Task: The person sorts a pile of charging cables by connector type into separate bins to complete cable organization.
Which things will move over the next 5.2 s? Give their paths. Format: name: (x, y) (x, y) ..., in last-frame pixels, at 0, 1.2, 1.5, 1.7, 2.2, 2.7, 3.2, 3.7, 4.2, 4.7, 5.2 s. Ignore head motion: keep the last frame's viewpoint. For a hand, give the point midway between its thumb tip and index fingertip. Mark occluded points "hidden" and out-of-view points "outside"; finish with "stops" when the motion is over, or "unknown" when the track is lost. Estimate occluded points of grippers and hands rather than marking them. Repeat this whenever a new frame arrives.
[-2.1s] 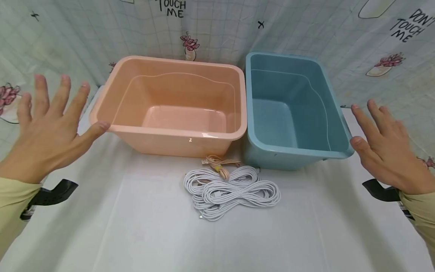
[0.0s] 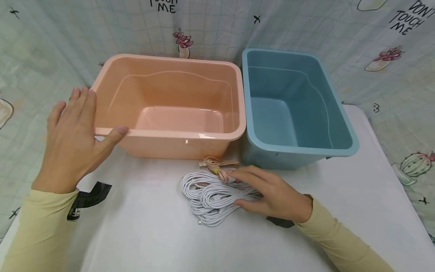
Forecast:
small white coiled cable: (237, 195) (237, 195) (237, 195) (237, 196) (237, 197) (237, 198) (238, 199) (238, 200) (239, 195) (245, 187) (245, 180)
right hand: (230, 191) (233, 199) (233, 199) (233, 199) (233, 200) (233, 201) (233, 201) (234, 202) (236, 197) (240, 187) (241, 181)

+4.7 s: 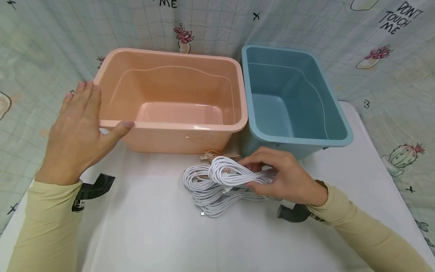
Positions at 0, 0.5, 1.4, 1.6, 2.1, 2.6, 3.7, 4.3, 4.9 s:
small white coiled cable: (247, 177) (248, 170) (249, 143) (249, 134) (245, 110) (235, 89) (208, 65) (197, 64) (185, 71)
right hand: (242, 177) (244, 171) (247, 144) (246, 135) (243, 108) (231, 88) (201, 61) (189, 61) (177, 70)

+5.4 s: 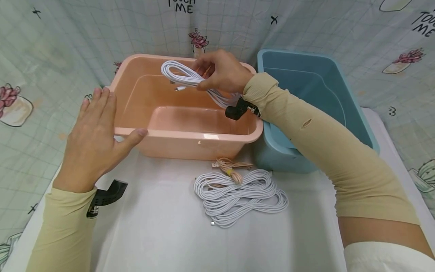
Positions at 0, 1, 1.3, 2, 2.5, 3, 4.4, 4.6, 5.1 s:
small white coiled cable: (201, 82) (202, 113) stops
right hand: (193, 80) (191, 76) (191, 76) (193, 76) (197, 82) (204, 98) (235, 194) (238, 198) (245, 207)

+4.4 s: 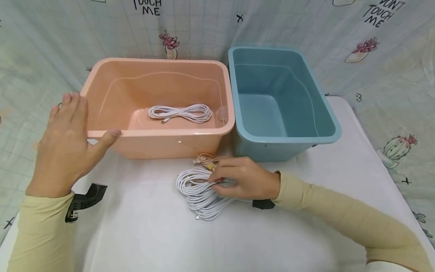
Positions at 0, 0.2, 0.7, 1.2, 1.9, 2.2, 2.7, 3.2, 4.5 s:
right hand: (212, 187) (216, 191) (225, 200) (225, 204) (222, 202) (223, 200) (223, 200) (223, 203) (220, 208)

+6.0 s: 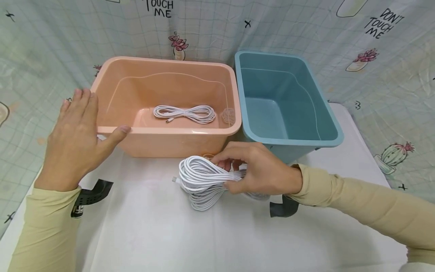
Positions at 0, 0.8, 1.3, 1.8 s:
large white coiled cable: (227, 178) (227, 158) (228, 132) (219, 103)
right hand: (219, 174) (216, 158) (220, 130) (212, 102)

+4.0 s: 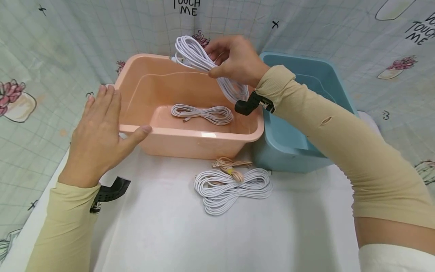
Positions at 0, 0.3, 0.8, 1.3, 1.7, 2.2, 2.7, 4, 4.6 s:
large white coiled cable: (214, 69) (213, 72) (212, 80) (211, 79) (207, 110) stops
right hand: (205, 64) (204, 70) (202, 77) (201, 76) (197, 80) (200, 77) (202, 76) (221, 140) (228, 176)

